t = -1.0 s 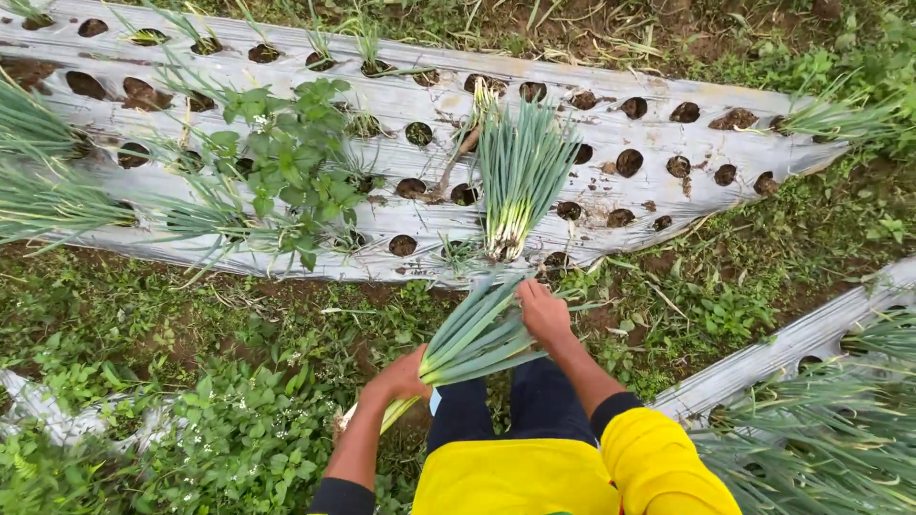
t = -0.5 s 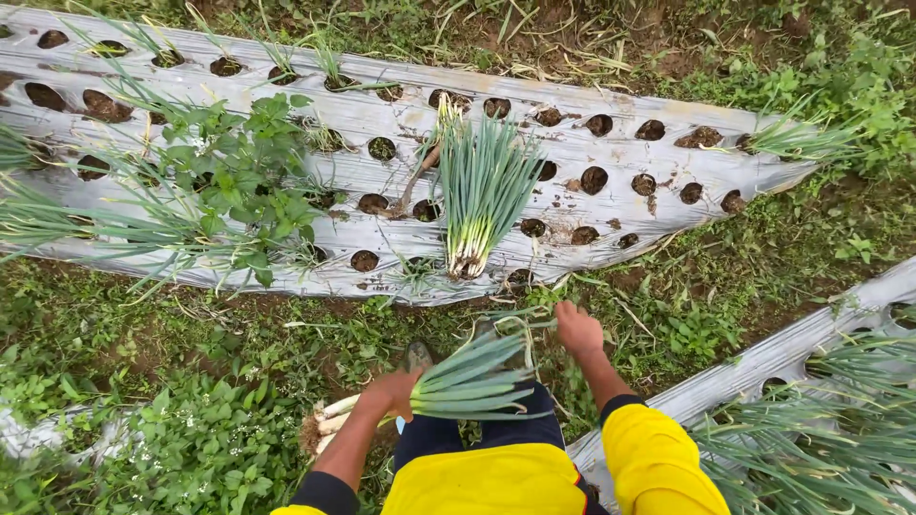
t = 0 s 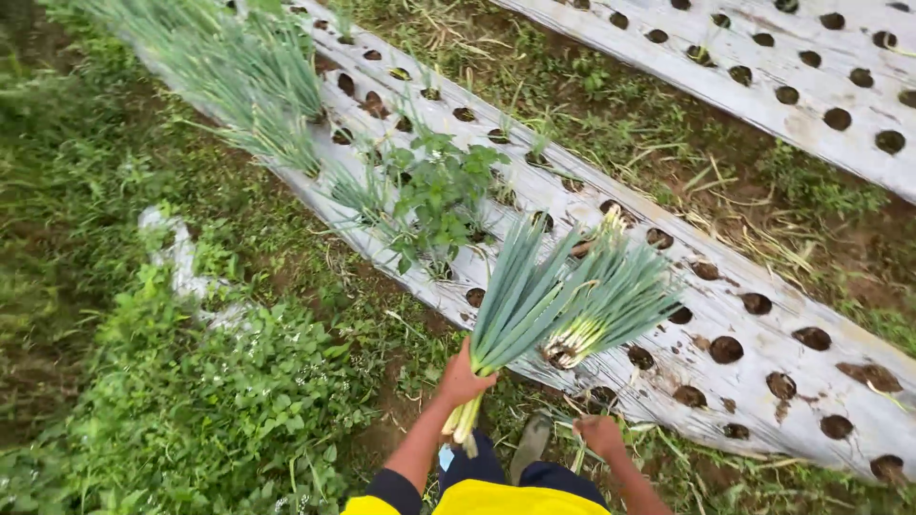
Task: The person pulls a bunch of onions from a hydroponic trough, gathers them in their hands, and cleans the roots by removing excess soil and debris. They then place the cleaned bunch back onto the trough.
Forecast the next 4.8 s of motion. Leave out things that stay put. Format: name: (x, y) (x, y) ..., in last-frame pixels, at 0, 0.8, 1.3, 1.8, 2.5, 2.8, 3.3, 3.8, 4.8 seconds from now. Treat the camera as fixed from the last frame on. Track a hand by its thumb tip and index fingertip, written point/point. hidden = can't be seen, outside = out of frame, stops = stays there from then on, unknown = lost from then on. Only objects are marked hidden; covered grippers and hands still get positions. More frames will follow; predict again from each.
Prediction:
bunch of thick green onions: (504, 322) (558, 330) (616, 386) (623, 344) (606, 306) (594, 304) (535, 271) (539, 271) (587, 290)
left hand: (498, 377)/(466, 334) (523, 359)/(520, 344) (434, 409)/(448, 424) (448, 430)/(427, 401) (447, 426)/(427, 403) (445, 426)/(426, 404) (444, 427)/(423, 409) stops
right hand: (574, 416)/(572, 431) (529, 399)/(564, 366) (574, 412)/(611, 430) (577, 369)/(615, 384) (569, 332)/(600, 338) (560, 335)/(580, 341) (539, 321)/(551, 328) (511, 310)/(553, 310) (575, 325)/(592, 330)

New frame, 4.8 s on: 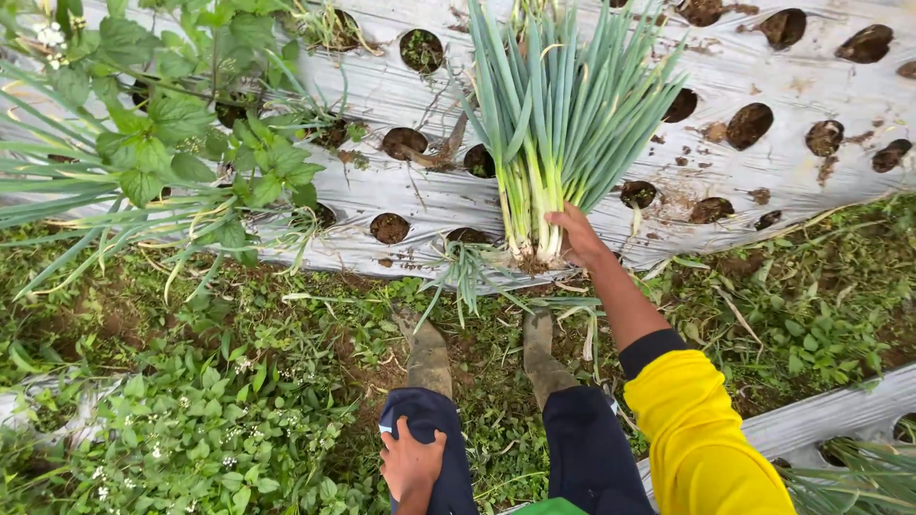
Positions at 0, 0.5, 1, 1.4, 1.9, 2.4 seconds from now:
bunch of thick green onions: (537, 143) (653, 138) (563, 159) (572, 160) (575, 133) (575, 133)
left hand: (439, 431)/(403, 421) (440, 434)/(404, 423) (445, 442)/(413, 432) (449, 442)/(416, 432) (436, 426)/(401, 418) (410, 408)/(380, 399)
right hand: (543, 216)/(564, 199) (607, 232)/(642, 204) (540, 229)/(583, 211) (558, 216)/(600, 209) (542, 172)/(542, 162) (498, 88)/(495, 78)

